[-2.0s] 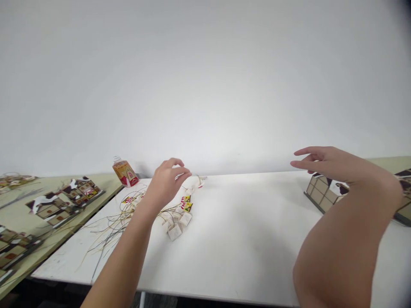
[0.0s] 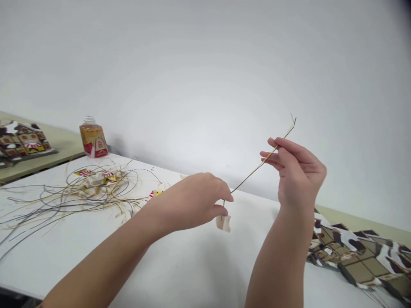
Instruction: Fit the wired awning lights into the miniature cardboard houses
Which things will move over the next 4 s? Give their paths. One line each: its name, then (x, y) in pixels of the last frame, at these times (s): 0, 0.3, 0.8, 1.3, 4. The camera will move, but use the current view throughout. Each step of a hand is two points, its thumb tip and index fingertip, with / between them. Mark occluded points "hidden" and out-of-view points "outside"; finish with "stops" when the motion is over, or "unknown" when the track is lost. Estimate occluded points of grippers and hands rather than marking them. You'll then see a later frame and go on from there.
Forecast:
wired striped awning light: (223, 223) (226, 210) (277, 248) (302, 273) (302, 270)
miniature cardboard house: (366, 261) (366, 261) (366, 261) (366, 261) (352, 257)
left hand: (225, 209)/(233, 205) (221, 226)/(233, 208) (216, 249)/(228, 219) (213, 248)/(223, 215) (214, 247)/(223, 211)
right hand: (279, 149)/(274, 141) (286, 153)/(287, 148) (344, 205)/(347, 201) (366, 245)/(376, 257) (359, 248)/(369, 263)

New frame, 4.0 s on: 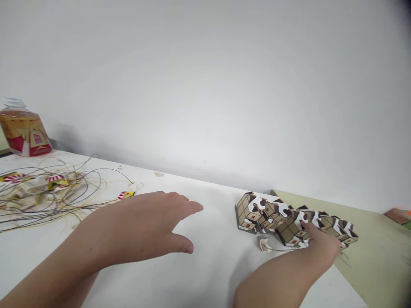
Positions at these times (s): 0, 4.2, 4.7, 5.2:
wired striped awning light: (265, 245) hidden (225, 224) (187, 219)
miniature cardboard house: (297, 228) hidden (233, 158) (208, 155)
left hand: (190, 242)/(199, 207) (195, 238)/(203, 205) (225, 193)/(205, 153) (215, 176)/(191, 136)

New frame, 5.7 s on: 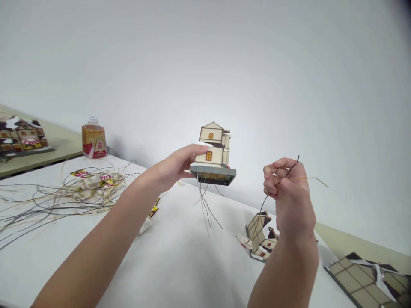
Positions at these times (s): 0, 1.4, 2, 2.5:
wired striped awning light: (244, 242) (219, 225) (218, 214) (228, 222)
miniature cardboard house: (213, 154) (215, 161) (215, 166) (224, 176)
left hand: (207, 146)/(211, 150) (202, 139)/(216, 153) (205, 144)/(218, 159) (211, 149)/(207, 146)
right hand: (276, 179)/(276, 168) (238, 174)/(233, 187) (221, 181)/(223, 185) (233, 171)/(241, 184)

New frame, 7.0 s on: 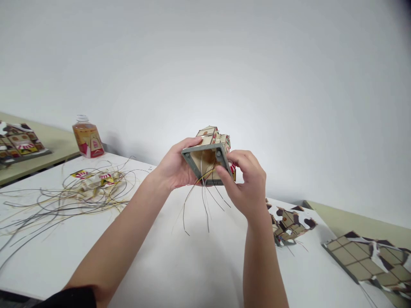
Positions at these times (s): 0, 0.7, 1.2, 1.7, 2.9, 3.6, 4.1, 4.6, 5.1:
wired striped awning light: (232, 172) (225, 174) (225, 172) (227, 155) (223, 153) (222, 154) (219, 153) (217, 158) (214, 155)
miniature cardboard house: (209, 157) (203, 157) (203, 157) (204, 155) (201, 147) (200, 143) (201, 144) (200, 145) (197, 143)
left hand: (203, 138)/(218, 144) (194, 137)/(213, 146) (192, 134)/(215, 148) (195, 137)/(210, 146) (195, 142)/(213, 139) (194, 149)/(206, 125) (195, 149)/(207, 133) (191, 151)/(205, 127) (189, 148)/(203, 129)
right hand: (221, 167)/(222, 161) (234, 184)/(221, 169) (233, 181)/(219, 168) (236, 172)/(227, 156) (223, 181)/(216, 162) (224, 187)/(215, 160) (225, 186)/(212, 157) (231, 183)/(222, 161) (228, 186)/(214, 159)

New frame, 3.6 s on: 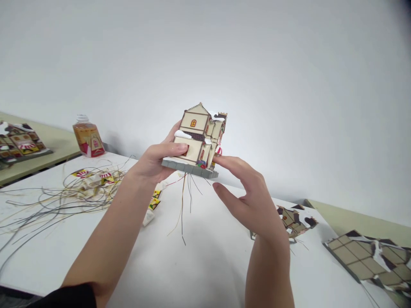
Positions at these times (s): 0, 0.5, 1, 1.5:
left hand: (189, 147)/(203, 123) (192, 147)/(204, 132) (187, 149)/(202, 125) (185, 146)/(201, 127)
right hand: (220, 185)/(211, 158) (223, 185)/(209, 155) (229, 181)/(218, 159) (225, 184)/(210, 157)

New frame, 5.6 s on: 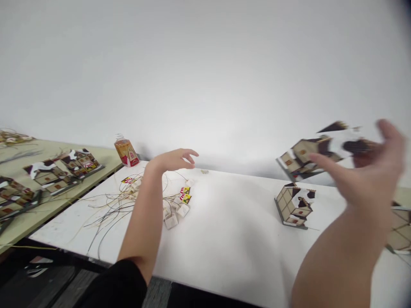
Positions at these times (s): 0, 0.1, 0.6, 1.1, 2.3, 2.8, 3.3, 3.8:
miniature cardboard house: (318, 154) (282, 158) (227, 181) (225, 185) (220, 203) stops
wired striped awning light: hidden hidden hidden (194, 171) (224, 152) (251, 179) (256, 170) (210, 119)
left hand: (192, 168)/(197, 158) (188, 166)/(191, 157) (189, 178)/(185, 179) (187, 169)/(188, 167) (212, 148)/(217, 134) (240, 166)/(252, 161) (238, 159)/(247, 151) (198, 130)/(204, 125)
right hand: (306, 159)/(381, 123) (274, 160)/(320, 123) (221, 179)/(234, 154) (217, 183)/(230, 160) (215, 197)/(218, 168) (222, 181)/(229, 187) unknown

